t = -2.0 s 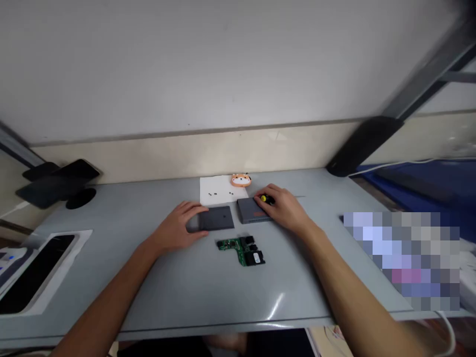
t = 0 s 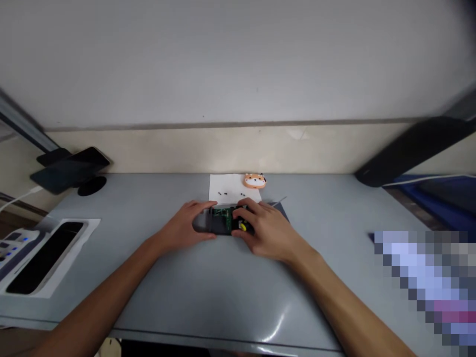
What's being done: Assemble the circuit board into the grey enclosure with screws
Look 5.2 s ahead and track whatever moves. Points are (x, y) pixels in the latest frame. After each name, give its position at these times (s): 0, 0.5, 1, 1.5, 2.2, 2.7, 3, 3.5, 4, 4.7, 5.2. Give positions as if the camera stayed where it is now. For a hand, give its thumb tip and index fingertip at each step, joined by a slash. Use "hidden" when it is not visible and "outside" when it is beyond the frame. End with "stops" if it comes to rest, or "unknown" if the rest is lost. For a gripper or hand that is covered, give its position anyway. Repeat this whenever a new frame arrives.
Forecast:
grey enclosure base tray: (222, 223) (222, 225) (231, 227) stops
green circuit board: (227, 217) (228, 220) (236, 224) stops
black and yellow screwdriver: (246, 225) (246, 228) (291, 179) (275, 188) (285, 187) (286, 190) (284, 194) (279, 197) (271, 199) (265, 192) (261, 195)
small black screw: (244, 194) (244, 194) (244, 194) (244, 194) (249, 194) (244, 202) (243, 209) (242, 212) (234, 217) (235, 217) hidden
left hand: (213, 237)/(216, 203) (214, 240)/(219, 208) (243, 241)/(251, 210) (236, 234)/(244, 209) (236, 234)/(243, 212) (236, 234)/(243, 214) (236, 233)/(243, 214) (236, 230)/(240, 208) (233, 218)/(234, 220) (236, 218)/(235, 219) (238, 234)/(241, 212)
right hand: (236, 232)/(234, 221) (237, 235)/(235, 225) (309, 152)/(285, 171) (273, 173)/(266, 185) (292, 169)/(280, 184) (298, 167)/(282, 186) (292, 170)/(280, 189) (286, 172)/(276, 192) (276, 176)/(268, 196) (269, 178)/(269, 174) (253, 190)/(257, 182)

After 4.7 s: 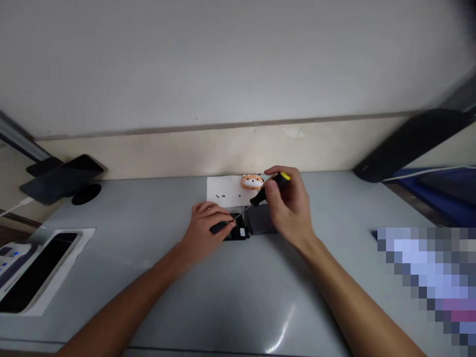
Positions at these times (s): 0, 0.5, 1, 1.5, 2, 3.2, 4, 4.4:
black and yellow screwdriver: (263, 194) (259, 197) (255, 200) (254, 201) (255, 202) (250, 203) (253, 198) (257, 197)
left hand: (234, 222)/(234, 223) (238, 238)/(240, 216) (236, 237)/(240, 215) (236, 236)/(239, 216) (235, 236)/(241, 215) (236, 236)/(235, 228) stops
right hand: (266, 180)/(265, 175) (251, 193)/(254, 184) (248, 194)/(252, 184) (248, 194)/(252, 184) (246, 197)/(249, 187) (250, 185)/(250, 187) (263, 175)/(250, 182) (268, 174)/(252, 186)

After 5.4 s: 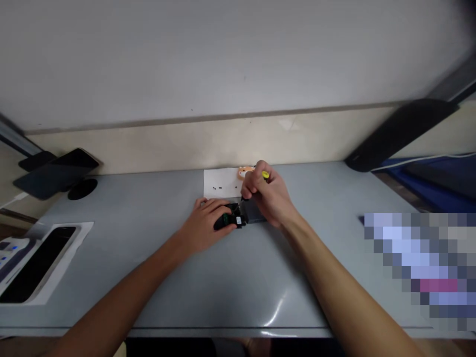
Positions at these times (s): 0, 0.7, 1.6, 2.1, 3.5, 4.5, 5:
black and yellow screwdriver: (252, 188) (254, 184) (256, 189) (261, 178) (253, 177) (250, 179) (243, 182)
small black screw: (236, 187) (236, 187) (236, 187) (236, 187) (218, 196) (215, 200) (217, 202)
left hand: (233, 225)/(232, 218) (234, 225)/(233, 219) (234, 225)/(232, 217) (237, 224)/(237, 217) (218, 203)/(219, 197) (215, 201)/(218, 201) (210, 195)/(215, 196)
right hand: (254, 168)/(257, 182) (267, 159)/(249, 164) (267, 160)/(257, 178) (276, 158)/(266, 168) (275, 158)/(263, 169) (269, 159)/(258, 169) (257, 164)/(248, 171)

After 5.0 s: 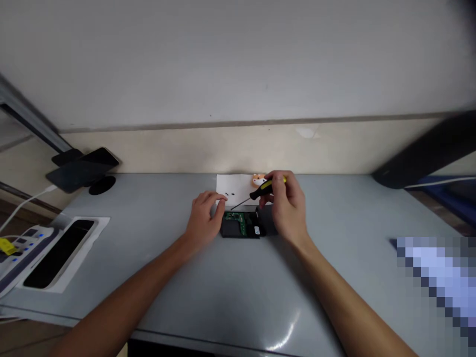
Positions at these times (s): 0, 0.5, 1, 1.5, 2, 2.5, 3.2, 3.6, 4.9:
black and yellow screwdriver: (261, 191) (254, 196) (252, 196) (247, 197) (243, 188) (243, 193) (245, 189) (250, 191) (245, 194)
left hand: (223, 202)/(229, 203) (222, 204)/(228, 207) (221, 205)/(226, 211) (225, 208)/(229, 215) stops
right hand: (278, 174)/(266, 181) (264, 181)/(255, 185) (262, 182)/(255, 185) (248, 180)/(249, 188) (246, 165)/(239, 176) (246, 171)/(240, 182) (255, 168)/(244, 175) (259, 165)/(244, 176) (247, 174)/(248, 184)

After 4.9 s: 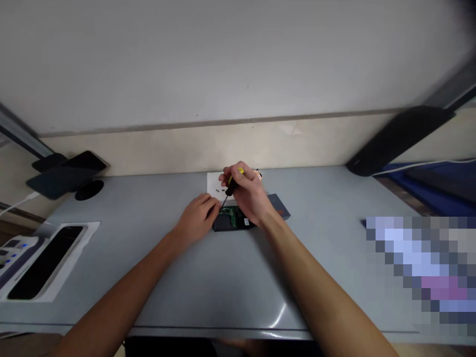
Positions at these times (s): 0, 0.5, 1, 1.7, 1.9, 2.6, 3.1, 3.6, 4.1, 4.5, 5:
grey enclosure base tray: (231, 220) (231, 220) (232, 220) (232, 219) (230, 221) (233, 226) (223, 223) (222, 223) (229, 220) (235, 218) (242, 215)
grey vented enclosure cover: (278, 207) (278, 207) (278, 207) (278, 207) (278, 207) (270, 208) (245, 222) (241, 218) (245, 220) (246, 217) (242, 206)
black and yellow screwdriver: (232, 186) (230, 186) (229, 188) (237, 188) (283, 169) (301, 207) (273, 226) (285, 173) (259, 182) (255, 183) (260, 182)
left hand: (219, 205)/(222, 211) (220, 205)/(222, 210) (219, 205)/(222, 210) (220, 206)/(223, 210) (223, 216)/(225, 210) (219, 240)/(230, 208) (226, 241)/(232, 206) (231, 240)/(233, 213) (234, 239)/(235, 217) (230, 217)/(234, 211) (224, 203)/(227, 214)
right hand: (232, 168)/(234, 177) (238, 166)/(235, 170) (231, 165)/(228, 177) (238, 160)/(239, 180) (305, 134)/(294, 159) (284, 215)/(273, 207) (257, 238)/(249, 219) (293, 150)/(278, 154) (266, 167)/(256, 181) (263, 169)/(254, 182) (270, 167)/(257, 181)

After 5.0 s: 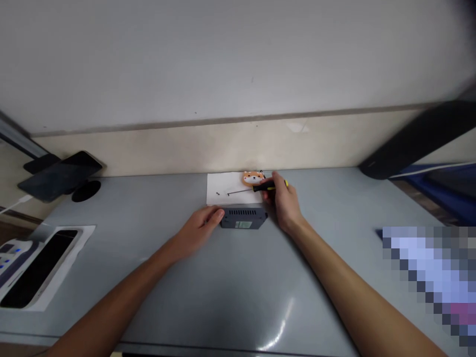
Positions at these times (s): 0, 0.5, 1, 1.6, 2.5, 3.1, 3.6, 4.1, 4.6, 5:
grey enclosure base tray: (243, 223) (243, 222) (243, 223) (242, 222) (243, 222) (243, 222) (232, 223) (230, 223) (236, 224) (236, 225)
black and yellow screwdriver: (263, 186) (262, 186) (271, 182) (263, 194) (266, 194) (265, 184) (260, 188) (284, 187) (280, 191) (280, 190)
small black screw: (228, 194) (228, 191) (231, 188) (226, 214) (227, 214) hidden hidden hidden hidden hidden
small black screw: (224, 192) (224, 192) (224, 192) (224, 192) (224, 192) (224, 192) (226, 190) (240, 205) (241, 213) (240, 211)
left hand: (224, 210)/(227, 221) (231, 224)/(233, 215) (230, 224)/(232, 213) (228, 225)/(229, 206) (227, 223)/(227, 212) (227, 224)/(231, 223) (219, 220)/(224, 213) (220, 220)/(235, 212) (230, 223)/(242, 214) (227, 220)/(243, 216)
right hand: (275, 171)/(260, 184) (272, 172)/(258, 185) (284, 166)/(271, 179) (266, 175)/(262, 190) (270, 176)/(266, 189) (274, 170)/(264, 181) (266, 174)/(256, 184) (292, 166)/(286, 182) (285, 170)/(280, 187) (285, 170)/(280, 187)

